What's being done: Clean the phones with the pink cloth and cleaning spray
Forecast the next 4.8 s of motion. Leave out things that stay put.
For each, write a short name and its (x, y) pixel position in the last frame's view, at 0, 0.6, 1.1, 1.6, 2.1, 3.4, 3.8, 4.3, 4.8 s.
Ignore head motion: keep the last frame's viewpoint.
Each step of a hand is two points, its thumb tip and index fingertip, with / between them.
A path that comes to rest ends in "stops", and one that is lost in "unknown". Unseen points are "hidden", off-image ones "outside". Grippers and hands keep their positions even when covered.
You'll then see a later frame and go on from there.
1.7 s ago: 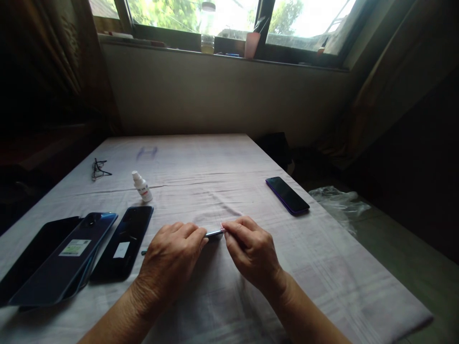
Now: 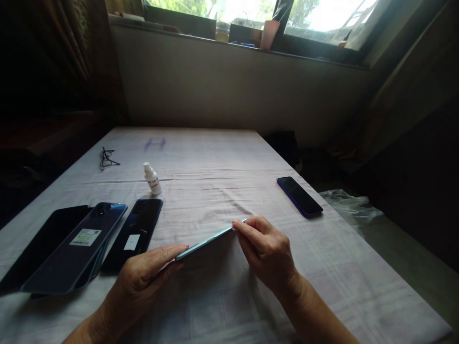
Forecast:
teal smartphone: (208, 241) (212, 242) (213, 242) (213, 241) (213, 241) (221, 238) (221, 235) (214, 244) (210, 249)
small pink cloth: hidden hidden hidden hidden hidden (210, 249) (226, 235) (272, 244) (244, 226)
left hand: (177, 262)/(190, 249) (187, 268)/(197, 255) (188, 270)/(198, 255) (186, 270)/(196, 254) (187, 269)/(197, 255) (196, 257)/(203, 248) (202, 249)/(207, 239) (170, 258)/(187, 247) (161, 255)/(186, 249)
right hand: (242, 232)/(231, 223) (230, 241)/(219, 233) (235, 236)/(223, 229) (252, 219)/(245, 211) (234, 238)/(222, 229) (225, 254)/(206, 247) (238, 242)/(223, 232) (264, 213)/(257, 208) (248, 227)/(241, 226)

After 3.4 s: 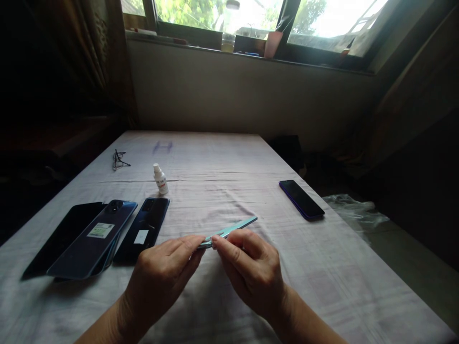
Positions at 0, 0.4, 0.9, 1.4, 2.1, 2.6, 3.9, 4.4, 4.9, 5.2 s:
teal smartphone: (224, 233) (224, 230) (217, 240) (213, 245) (217, 244) (219, 244) (218, 243) (217, 245) (221, 253) (222, 253)
small pink cloth: (214, 242) (228, 230) (272, 242) (246, 225) (239, 231) (238, 226) hidden hidden hidden hidden
left hand: (201, 249)/(207, 241) (207, 242)/(211, 234) (177, 251)/(192, 242) (168, 249)/(191, 245) (207, 258)/(207, 229) (208, 258)/(209, 228) (211, 256)/(208, 228) (205, 262)/(209, 233) (212, 274)/(216, 239) (213, 274)/(216, 239)
right hand: (227, 247)/(210, 239) (239, 237)/(226, 227) (265, 212)/(258, 208) (250, 226)/(243, 226) (244, 232)/(237, 234) (244, 226)/(236, 227) (238, 223)/(233, 224) (243, 230)/(232, 226) stops

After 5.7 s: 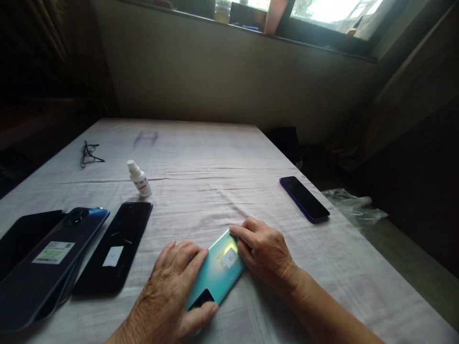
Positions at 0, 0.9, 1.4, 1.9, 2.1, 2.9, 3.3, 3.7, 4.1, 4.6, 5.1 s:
teal smartphone: (217, 271) (218, 270) (217, 271) (217, 272) (217, 273) (219, 274) (220, 274) (216, 266) (215, 260) stops
left hand: (206, 296)/(210, 255) (205, 297)/(210, 255) (205, 302)/(210, 255) (203, 305)/(209, 256) (203, 311)/(210, 256) (198, 305)/(213, 255) (199, 304)/(212, 255) (198, 291)/(208, 250) (197, 285)/(206, 246) stops
right hand: (240, 238)/(229, 234) (247, 245)/(235, 243) (243, 245)/(232, 244) (245, 247)/(233, 247) (245, 246)/(233, 247) (252, 252)/(240, 258) (250, 245)/(237, 245) (250, 250)/(237, 248) (250, 243)/(238, 239) (252, 238)/(239, 234) (261, 249)/(245, 248)

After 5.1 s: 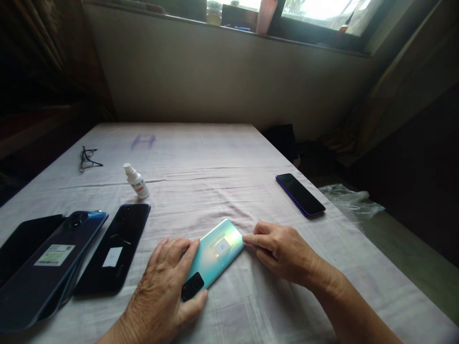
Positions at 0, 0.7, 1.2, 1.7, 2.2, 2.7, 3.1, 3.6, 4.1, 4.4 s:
right hand: (257, 245)/(242, 245) (248, 252)/(232, 253) (256, 244)/(243, 247) (245, 254)/(234, 260) (241, 256)/(229, 261) (245, 247)/(238, 253) (237, 256)/(232, 263) (233, 261)/(228, 268) (239, 253)/(228, 258) (234, 259)/(224, 262)

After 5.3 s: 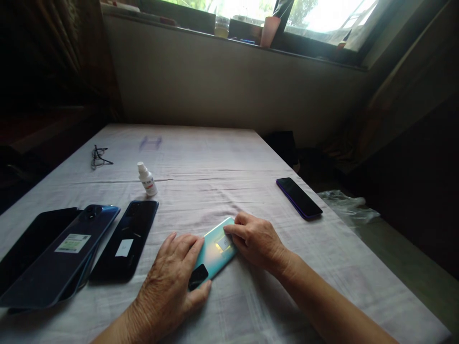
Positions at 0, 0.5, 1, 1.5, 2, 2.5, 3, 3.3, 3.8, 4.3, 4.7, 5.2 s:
teal smartphone: (214, 251) (216, 252) (210, 243) (212, 252) (218, 253) (218, 254) (217, 253) (217, 253) (217, 254) (216, 253) (216, 252) (204, 257)
small pink cloth: hidden hidden (243, 231) (233, 236) (234, 236) (234, 237) (234, 242) (232, 247) (235, 235) (235, 236) (239, 227) (234, 236)
left hand: (200, 274)/(207, 243) (200, 274)/(206, 243) (198, 265)/(199, 239) (193, 257)/(201, 242) (199, 260)/(205, 246) (199, 260)/(205, 246) (199, 260)/(205, 246) (198, 260)/(205, 246) (198, 260)/(205, 247) (214, 292)/(208, 249) (203, 287)/(206, 247) (164, 278)/(196, 243)
right hand: (233, 232)/(225, 234) (237, 225)/(228, 222) (251, 233)/(240, 227) (239, 240)/(230, 234) (239, 239)/(231, 235) (238, 239)/(231, 238) (237, 241)/(231, 242) (236, 247)/(228, 247) (238, 236)/(232, 237) (238, 235)/(232, 236) (241, 228)/(235, 227) (238, 237)/(231, 236)

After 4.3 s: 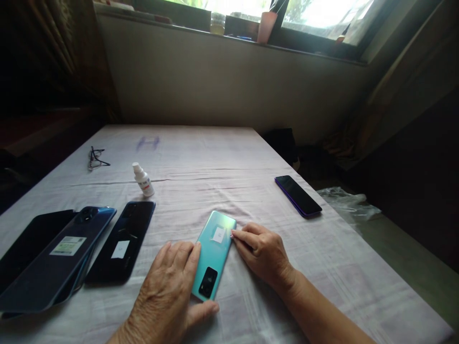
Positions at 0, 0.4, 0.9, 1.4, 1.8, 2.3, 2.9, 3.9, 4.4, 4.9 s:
teal smartphone: (214, 253) (214, 252) (201, 258) (202, 255) (202, 254) (202, 257) (202, 258) (208, 243) stops
small pink cloth: (232, 235) (237, 226) (232, 235) (228, 235) (227, 232) (224, 241) (223, 240) (229, 257) (224, 247) (222, 243)
left hand: (212, 293)/(205, 249) (201, 287)/(204, 248) (162, 279)/(193, 243) (190, 276)/(199, 238) (185, 270)/(200, 236) (183, 271)/(200, 237) (183, 268)/(201, 236) (208, 249)/(205, 210) (207, 248)/(208, 210) (189, 220)/(191, 205)
right hand: (236, 235)/(230, 236) (239, 227)/(233, 226) (236, 237)/(229, 236) (232, 237)/(226, 237) (231, 234)/(225, 235) (230, 240)/(223, 243) (227, 240)/(221, 242) (232, 259)/(226, 261) (228, 249)/(221, 249) (225, 245)/(219, 245)

